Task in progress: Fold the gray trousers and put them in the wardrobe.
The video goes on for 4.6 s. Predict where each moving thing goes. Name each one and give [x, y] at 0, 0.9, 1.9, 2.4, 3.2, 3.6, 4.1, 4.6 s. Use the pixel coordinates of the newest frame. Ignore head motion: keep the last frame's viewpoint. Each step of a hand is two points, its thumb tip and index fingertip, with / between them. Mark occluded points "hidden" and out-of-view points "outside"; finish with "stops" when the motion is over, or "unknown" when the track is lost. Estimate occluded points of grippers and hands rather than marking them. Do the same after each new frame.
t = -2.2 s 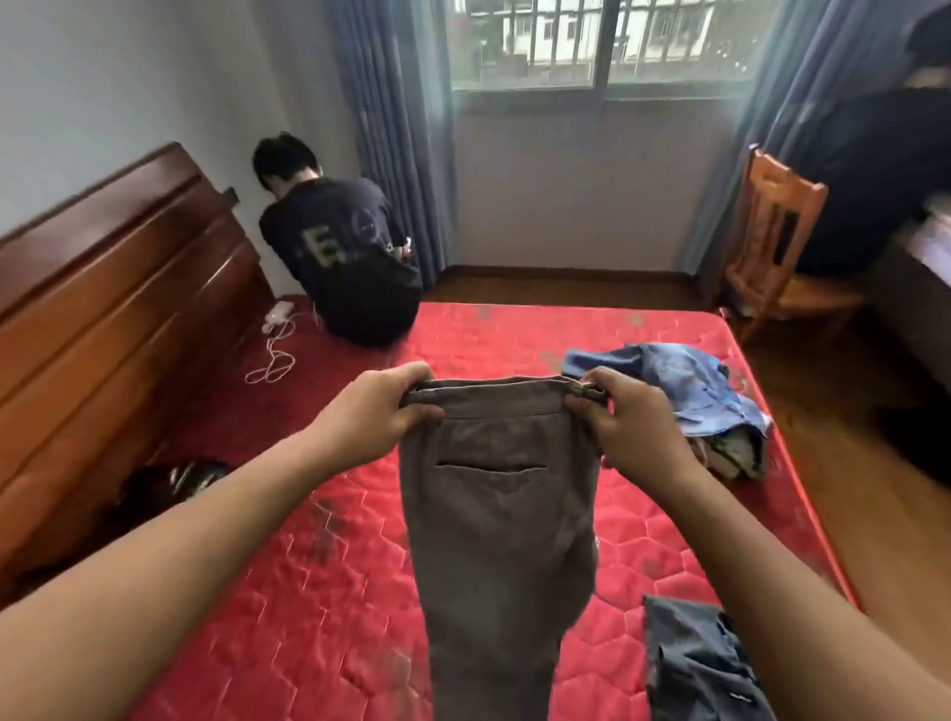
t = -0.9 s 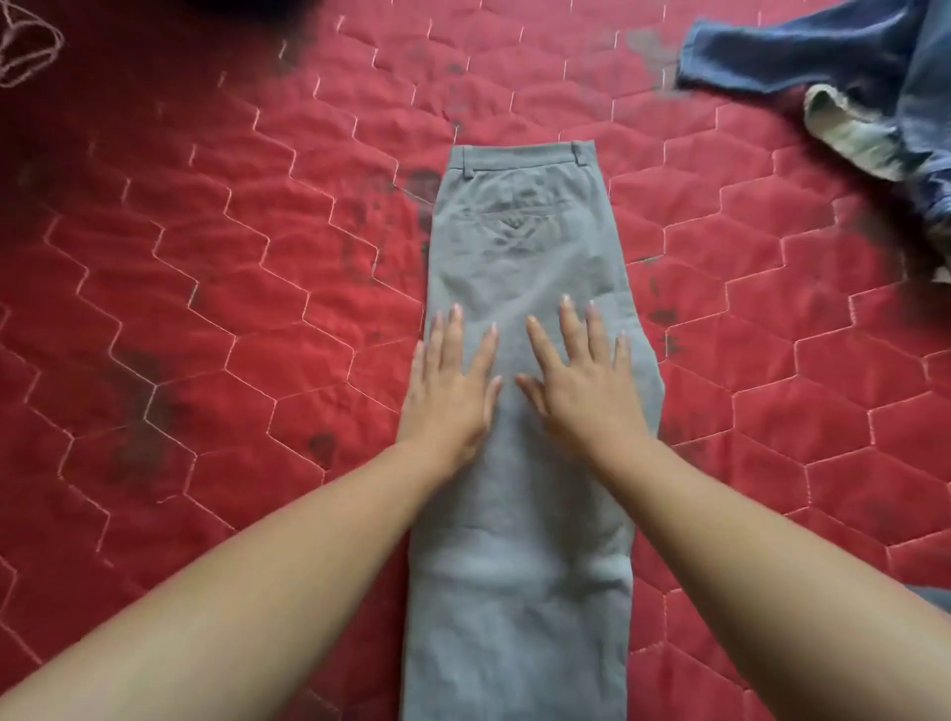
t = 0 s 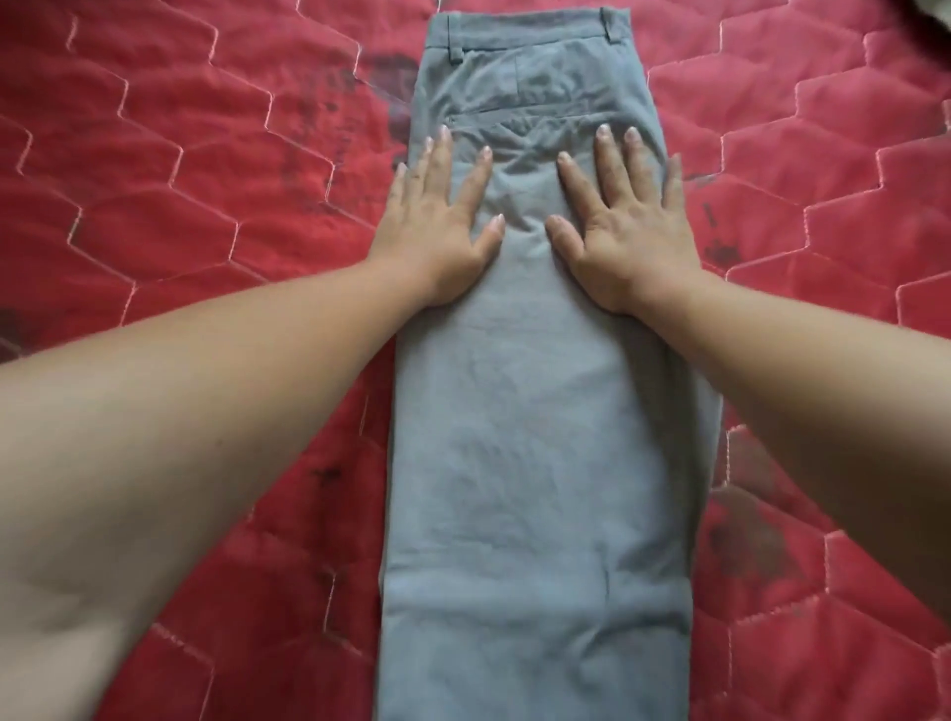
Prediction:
gray trousers: [542, 387] [533, 667] outside outside outside outside outside [536, 655]
left hand: [498, 216]/[482, 146] outside outside outside outside outside outside outside
right hand: [557, 214]/[573, 153] outside outside outside outside outside outside outside

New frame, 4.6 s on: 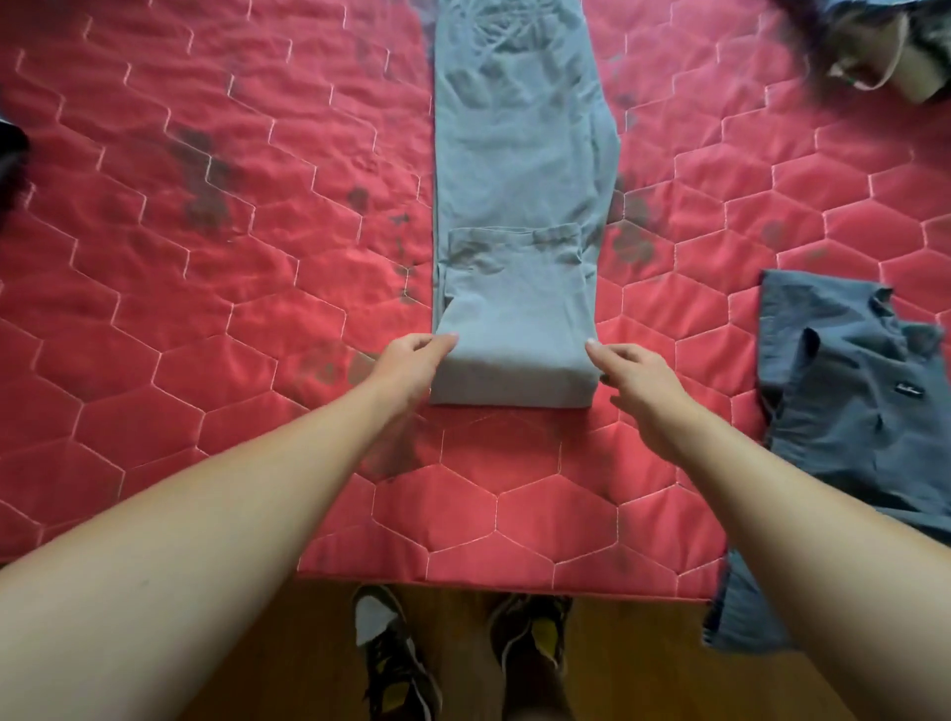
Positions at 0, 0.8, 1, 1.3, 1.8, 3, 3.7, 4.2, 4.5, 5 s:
gray trousers: [519, 205] [525, 183] [522, 195] [520, 203] [521, 213] [519, 203] [514, 295] [513, 296] [513, 295] [514, 256]
left hand: [461, 332]/[453, 348] [462, 228]/[443, 214] [458, 301]/[452, 294] [456, 352]/[457, 333] [491, 316]/[474, 270] [456, 318]/[441, 306] [448, 484]/[443, 474] [467, 326]/[442, 313] [456, 334]/[452, 329] [451, 169]/[449, 160]
right hand: [581, 339]/[586, 352] [557, 228]/[553, 231] [564, 313]/[564, 312] [564, 361]/[563, 342] [518, 306]/[538, 261] [566, 329]/[595, 317] [567, 488]/[573, 487] [540, 327]/[558, 328] [543, 329]/[564, 317] [549, 157]/[552, 156]

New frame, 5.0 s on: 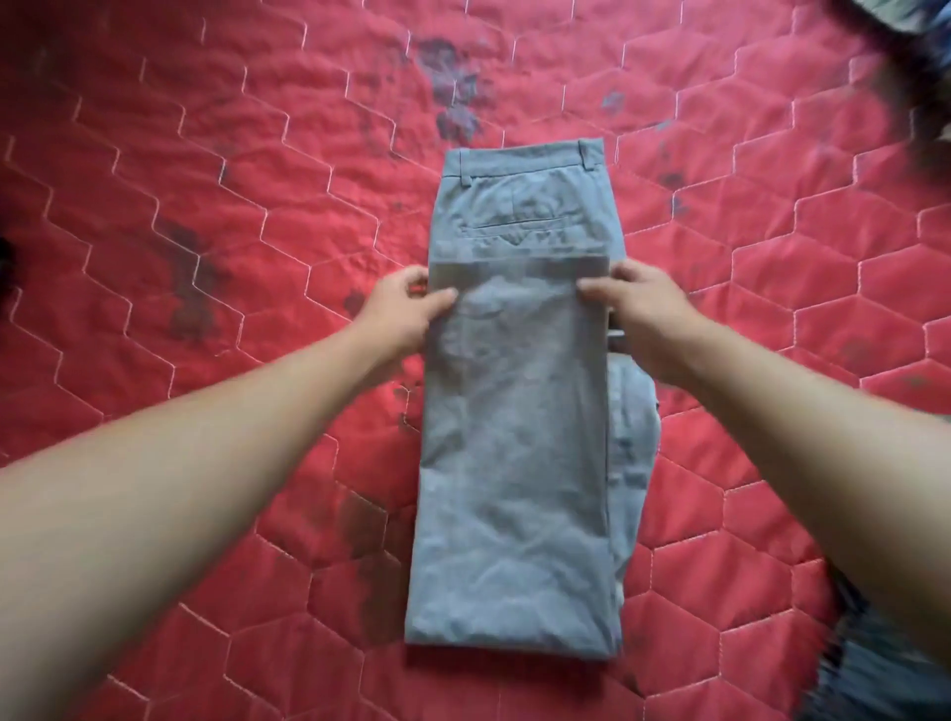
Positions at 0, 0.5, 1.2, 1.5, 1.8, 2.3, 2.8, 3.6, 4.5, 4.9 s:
gray trousers: [528, 401] [525, 381] [529, 391] [531, 399] [531, 400] [522, 406] [529, 413] [529, 387] [530, 376] [529, 372]
left hand: [455, 296]/[453, 285] [452, 437]/[458, 429] [446, 565]/[447, 553] [480, 594]/[464, 525] [472, 572]/[458, 503] [455, 368]/[433, 326] [464, 249]/[449, 211] [456, 195]/[455, 192] [493, 405]/[485, 349] [485, 455]/[473, 400]
right hand: [574, 284]/[578, 281] [565, 448]/[561, 451] [570, 591]/[576, 561] [540, 598]/[557, 529] [542, 585]/[561, 509] [563, 382]/[580, 336] [555, 265]/[574, 259] [580, 206]/[581, 200] [515, 419]/[531, 364] [529, 478]/[554, 418]

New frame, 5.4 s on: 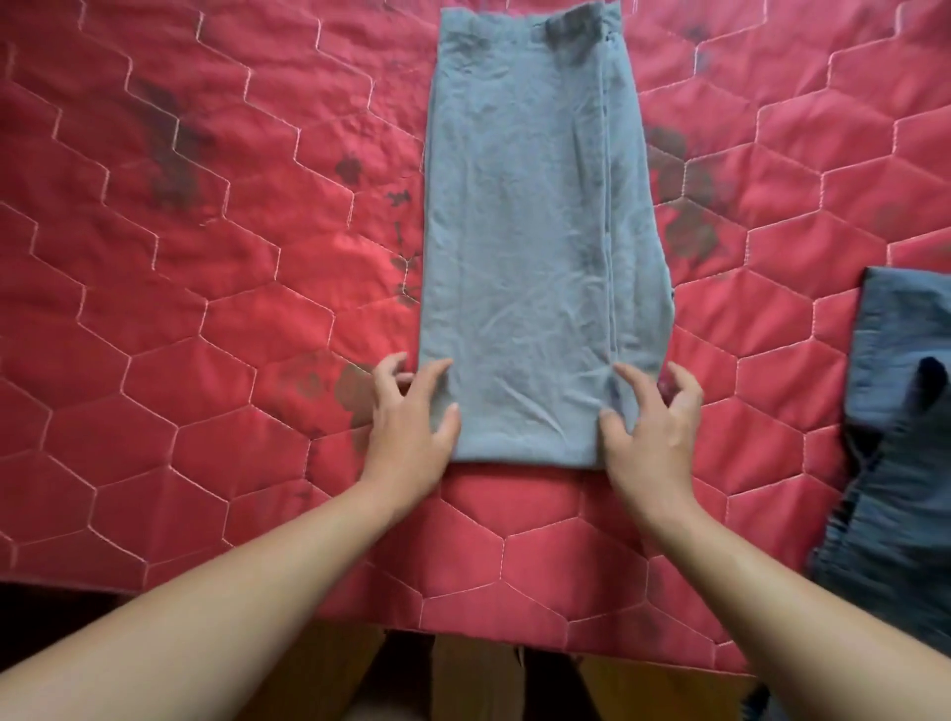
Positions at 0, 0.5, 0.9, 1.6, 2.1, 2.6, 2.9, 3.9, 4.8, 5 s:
gray trousers: [535, 245] [536, 251] [547, 171] [544, 125] [534, 117] [539, 112] [534, 132] [535, 350] [526, 341] [526, 338]
left hand: [450, 408]/[446, 365] [384, 417]/[441, 385] [445, 217]/[446, 193] [464, 151]/[459, 139] [437, 93]/[427, 80] [452, 143]/[455, 128] [441, 138]/[462, 150] [444, 240]/[443, 244] [473, 410]/[456, 329] [475, 406]/[458, 322]
right hand: [611, 411]/[621, 365] [666, 430]/[612, 402] [656, 244]/[641, 224] [621, 122]/[608, 132] [608, 86]/[599, 88] [606, 151]/[592, 144] [630, 158]/[604, 163] [628, 256]/[633, 261] [533, 421]/[581, 327] [530, 417]/[577, 321]

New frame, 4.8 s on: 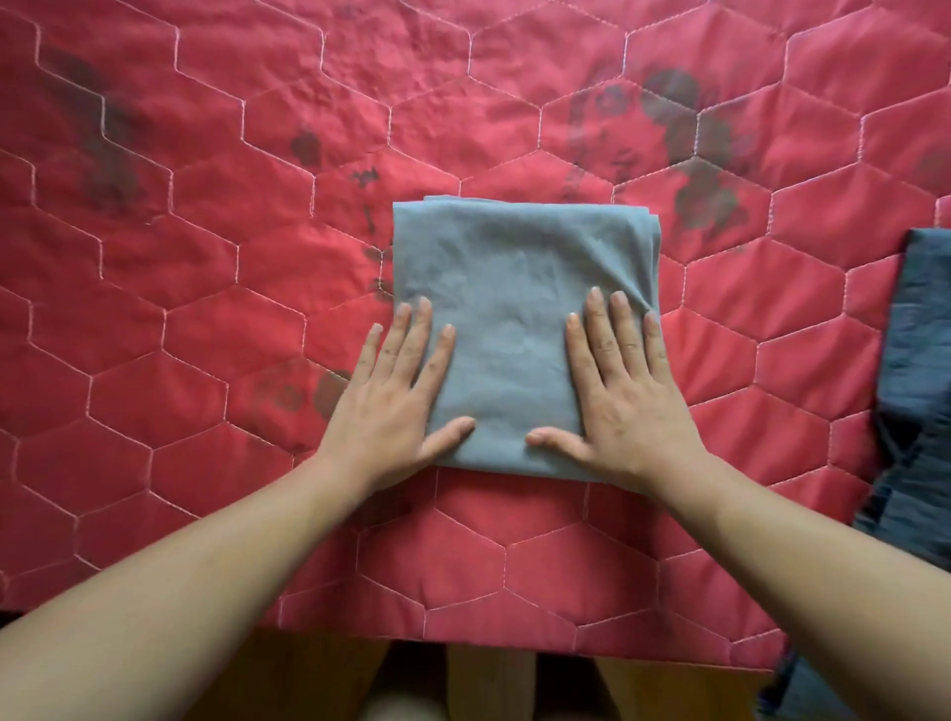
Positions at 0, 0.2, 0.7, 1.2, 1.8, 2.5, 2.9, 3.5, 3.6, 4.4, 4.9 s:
gray trousers: [520, 336] [519, 333] [521, 344] [525, 412] [547, 275] [549, 208] [548, 204] [542, 211] [541, 211] [555, 231] hidden
left hand: [465, 414]/[441, 326] [467, 409]/[443, 318] [456, 333]/[439, 246] [468, 330]/[455, 273] [420, 175]/[422, 137] [477, 287]/[477, 251] [509, 254]/[493, 183] [513, 165]/[501, 91] [505, 167]/[485, 92] [434, 191]/[427, 161] unknown
right hand: [531, 425]/[580, 317] [528, 421]/[576, 310] [566, 345]/[598, 262] [558, 336]/[577, 262] [653, 174]/[667, 139] [570, 282]/[595, 268] [538, 261]/[577, 181] [538, 171]/[557, 94] [547, 170]/[582, 94] [678, 224]/[633, 170] unknown

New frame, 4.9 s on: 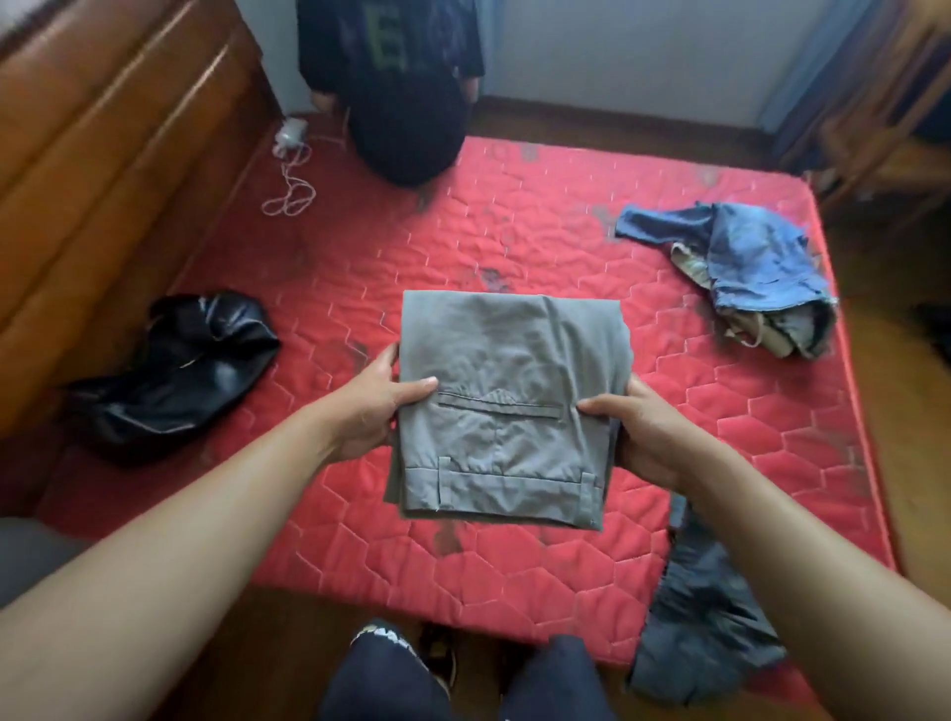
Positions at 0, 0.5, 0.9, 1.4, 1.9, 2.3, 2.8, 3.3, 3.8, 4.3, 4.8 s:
gray trousers: [510, 407] [88, 592] outside hidden hidden hidden hidden hidden hidden hidden hidden
left hand: [437, 384]/[430, 352] outside outside unknown
right hand: [576, 412]/[572, 376] [163, 498]/[124, 426] outside unknown

